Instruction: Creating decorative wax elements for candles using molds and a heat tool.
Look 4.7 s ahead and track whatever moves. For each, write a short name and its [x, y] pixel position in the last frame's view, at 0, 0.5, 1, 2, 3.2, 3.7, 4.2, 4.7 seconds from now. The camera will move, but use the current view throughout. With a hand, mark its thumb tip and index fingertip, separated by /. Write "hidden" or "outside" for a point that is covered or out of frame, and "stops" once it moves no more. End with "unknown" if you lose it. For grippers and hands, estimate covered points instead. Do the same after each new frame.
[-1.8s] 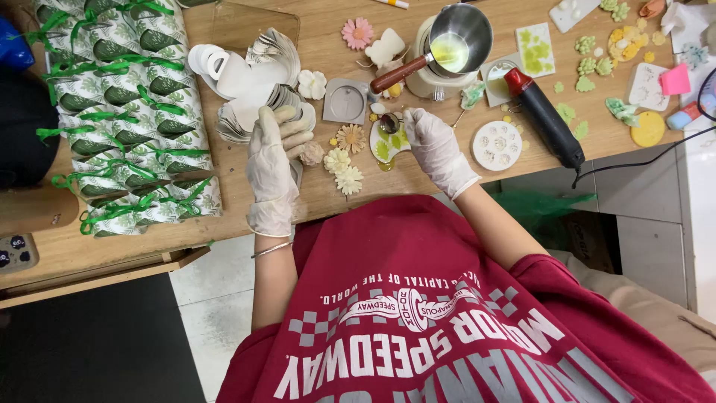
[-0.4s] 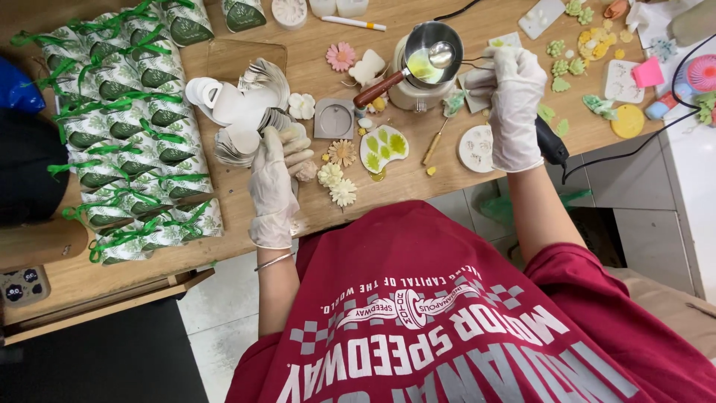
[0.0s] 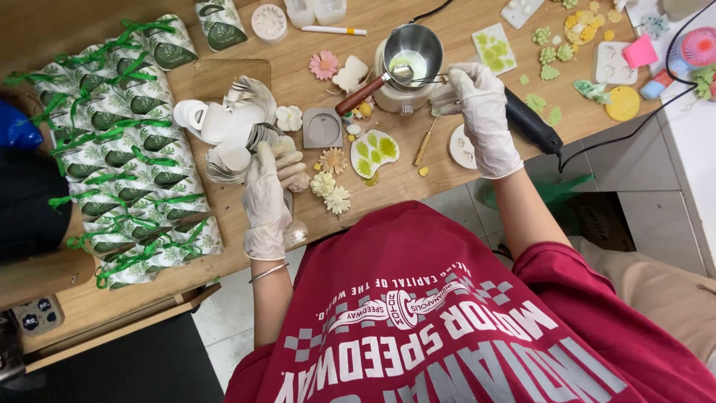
small metal spoon with wire handle: [405, 75] [405, 60] stops
left hand: [260, 146]/[285, 148] [279, 147]/[301, 149] [277, 152]/[296, 152] [339, 168]/[328, 150] [344, 172]/[354, 147] [369, 189]/[370, 181] [346, 179]/[356, 173] [352, 179]/[364, 175]
right hand: [458, 70]/[453, 70] [488, 138]/[482, 139] [433, 149]/[436, 155] [446, 137]/[452, 108] [403, 164]/[399, 138] [372, 206]/[365, 187] [387, 177]/[380, 179] [395, 180]/[386, 181]

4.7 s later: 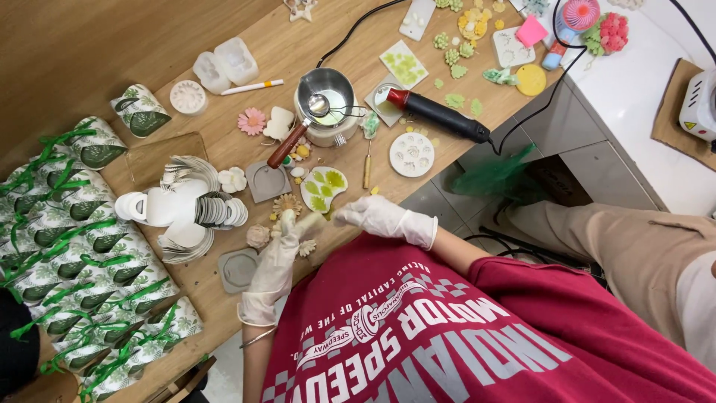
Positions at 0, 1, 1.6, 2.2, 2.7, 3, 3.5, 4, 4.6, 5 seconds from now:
black heat gun with red nozzle: [440, 114] [433, 105] [449, 101] [635, 75] [636, 80] [641, 80] [645, 86] stops
narrow green wax leaf: [475, 106] [475, 106] [475, 106] [475, 106] [475, 106] [475, 106] [475, 106] [463, 110] [463, 127] [466, 146]
left hand: [291, 226]/[310, 215] [249, 229]/[275, 218] [268, 221]/[292, 218] [256, 219]/[276, 223] [255, 226]/[277, 238] [276, 196]/[296, 209] [371, 150]/[372, 142] [387, 154]/[392, 146] [385, 154]/[397, 156] [360, 150]/[378, 155]
right hand: [343, 211]/[338, 212] [438, 121]/[452, 90] [439, 123]/[446, 95] [613, 88]/[640, 75] [615, 92]/[639, 91] [624, 93]/[647, 90] [526, 87]/[537, 78] [452, 121]/[466, 109] [456, 132]/[465, 120] [465, 136]/[469, 131]

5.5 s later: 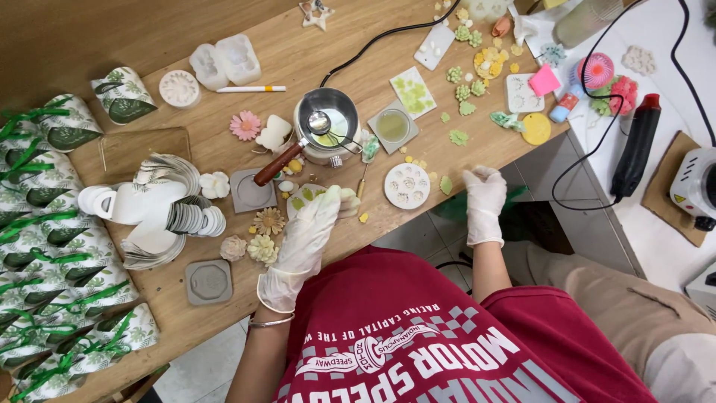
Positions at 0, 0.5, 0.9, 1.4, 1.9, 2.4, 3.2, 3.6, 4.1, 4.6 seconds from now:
narrow green wax leaf: [446, 185] [440, 170] [359, 129] [313, 104] [315, 109] [320, 111] [323, 109] [320, 100] stops
left hand: [332, 196]/[351, 197] [341, 190]/[358, 195] [347, 127]/[348, 125] [296, 107]/[306, 115] [298, 110]/[304, 115] [305, 115]/[311, 109] [305, 111]/[318, 106] [309, 109]/[314, 109] [311, 109]/[317, 109] [310, 101]/[316, 108]
right hand: [463, 172]/[475, 168] [440, 174]/[440, 169] [363, 138]/[358, 124] [337, 113]/[328, 110] [332, 115]/[326, 114] [336, 115]/[331, 113] [333, 113]/[334, 115] [334, 111]/[329, 112] [338, 115]/[332, 114] [335, 106]/[326, 114]

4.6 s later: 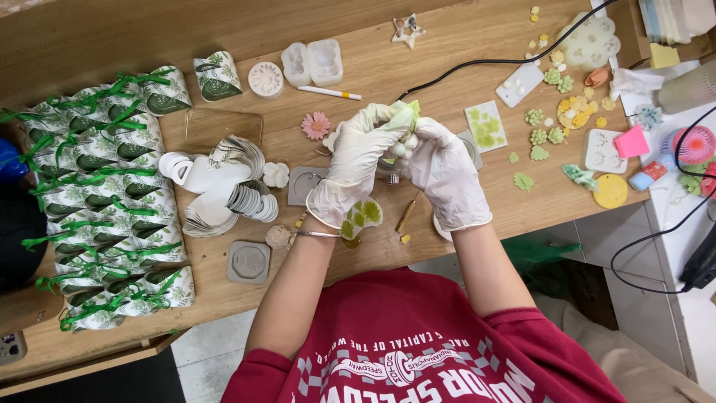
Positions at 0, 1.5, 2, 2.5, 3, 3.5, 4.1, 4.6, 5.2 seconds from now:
left hand: [404, 115]/[406, 122] [400, 115]/[401, 113] [400, 112]/[402, 116] [404, 110]/[403, 112] [401, 113]/[403, 116] [394, 100]/[405, 103] [403, 112]/[406, 108] [393, 108]/[397, 104] [393, 112]/[396, 110]
right hand: [424, 124]/[413, 130] [426, 121]/[418, 127] [427, 121]/[419, 120] [421, 125]/[416, 128] [420, 126]/[420, 118] [418, 118]/[413, 117] [427, 123]/[418, 130] [403, 129]/[405, 116] [408, 125]/[414, 118]

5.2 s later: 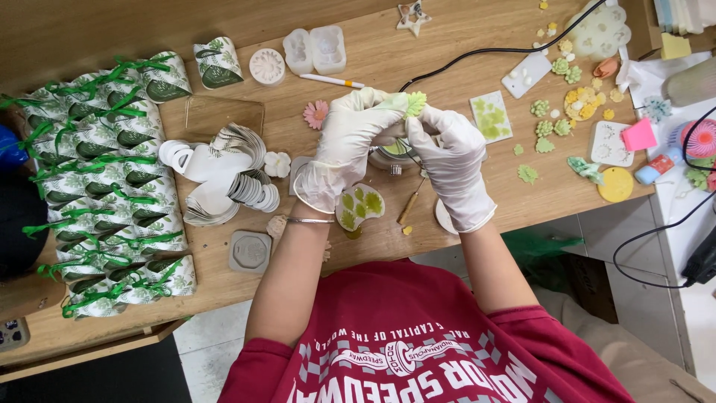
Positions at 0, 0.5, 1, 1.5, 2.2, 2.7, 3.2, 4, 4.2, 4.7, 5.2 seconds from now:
narrow green wax leaf: [415, 104] [409, 99] [410, 106] [414, 110] [413, 107] [413, 111] [407, 110] [417, 107] [415, 120] [425, 138] [405, 205]
left hand: [398, 105]/[401, 102] [390, 100]/[396, 101] [392, 104]/[403, 95] [396, 109]/[409, 103] [397, 100]/[409, 92] [396, 108]/[409, 98] [396, 101]/[407, 93] [397, 106]/[399, 104] [399, 109]/[402, 107] [338, 135]/[352, 128] [242, 226]/[258, 218]
right hand: [414, 118]/[419, 111] [414, 118]/[413, 109] [418, 117]/[415, 112] [415, 121]/[417, 112] [421, 116]/[417, 110] [417, 119]/[419, 109] [420, 114]/[417, 106] [436, 106]/[428, 102] [435, 110]/[424, 115] [440, 125]/[434, 132] [416, 187]/[415, 195]

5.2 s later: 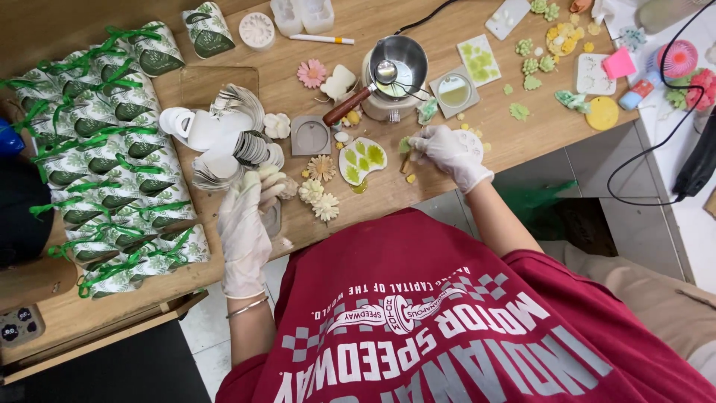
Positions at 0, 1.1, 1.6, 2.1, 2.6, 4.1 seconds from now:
broad green wax leaf: [519, 111] [519, 111] [522, 107] [520, 114] hidden [379, 72]
left hand: [251, 175]/[266, 168] [293, 186]/[303, 183] [315, 182]/[325, 180] [318, 183]/[328, 180] [320, 183]/[330, 179] [365, 79]/[373, 68]
right hand: [411, 138]/[412, 146] [511, 115]/[533, 94] [505, 118]/[523, 100] [503, 126]/[518, 106] [496, 164]/[502, 133] [419, 64]/[406, 65]

